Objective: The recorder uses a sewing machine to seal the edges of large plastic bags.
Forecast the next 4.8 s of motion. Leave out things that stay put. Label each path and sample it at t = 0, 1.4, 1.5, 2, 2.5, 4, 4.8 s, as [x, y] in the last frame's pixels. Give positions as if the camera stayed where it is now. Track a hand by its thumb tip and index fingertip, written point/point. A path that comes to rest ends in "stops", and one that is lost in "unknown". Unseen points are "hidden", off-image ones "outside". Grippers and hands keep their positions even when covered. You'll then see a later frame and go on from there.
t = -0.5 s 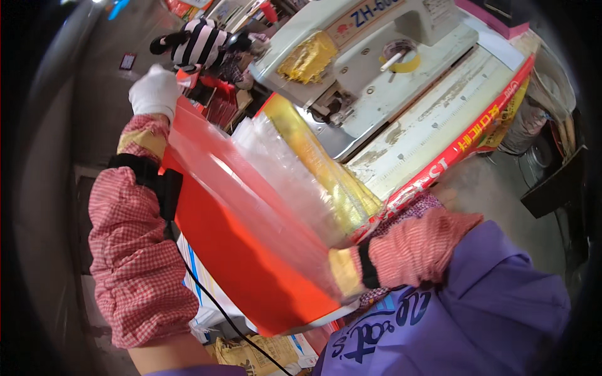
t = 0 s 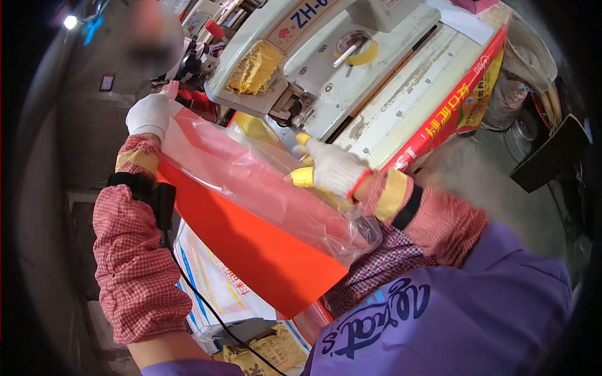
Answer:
red and white plastic sack with clear liner: [254, 216] [304, 222] [304, 222] [300, 208] [276, 187] [255, 181] [242, 148]
left hand: [164, 95]/[161, 99] [271, 122]/[272, 115] [270, 127]/[271, 122] [248, 105]/[248, 100] [260, 142]/[254, 139] [349, 274]/[341, 268] [281, 249]/[268, 229]
right hand: [297, 173]/[301, 144] [385, 201]/[375, 189] [391, 207]/[379, 195] [344, 180]/[350, 172] [301, 144]/[302, 139] [295, 160]/[303, 159] [279, 178]/[285, 173]

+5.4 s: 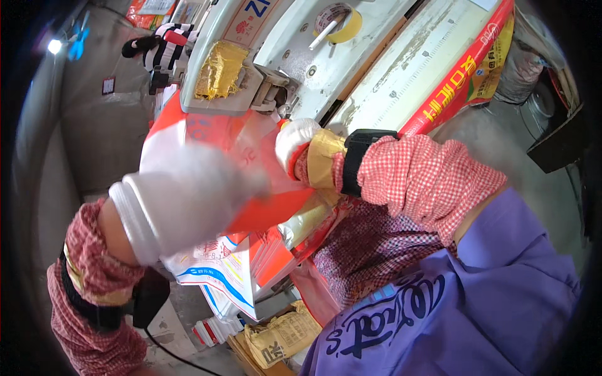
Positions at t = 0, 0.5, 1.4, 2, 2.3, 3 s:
red and white plastic sack with clear liner: [230, 146] [251, 200] [220, 170] [229, 184] [220, 171] [223, 185]
left hand: [231, 195]/[240, 187] [245, 184]/[238, 174] [309, 270]/[295, 265] [298, 292]/[290, 290] [334, 246]/[336, 241] [330, 250]/[321, 246]
right hand: [284, 173]/[289, 166] [286, 173]/[290, 165] [276, 175]/[276, 167] [302, 147]/[288, 155] [320, 125]/[313, 131] [300, 143]/[305, 136]

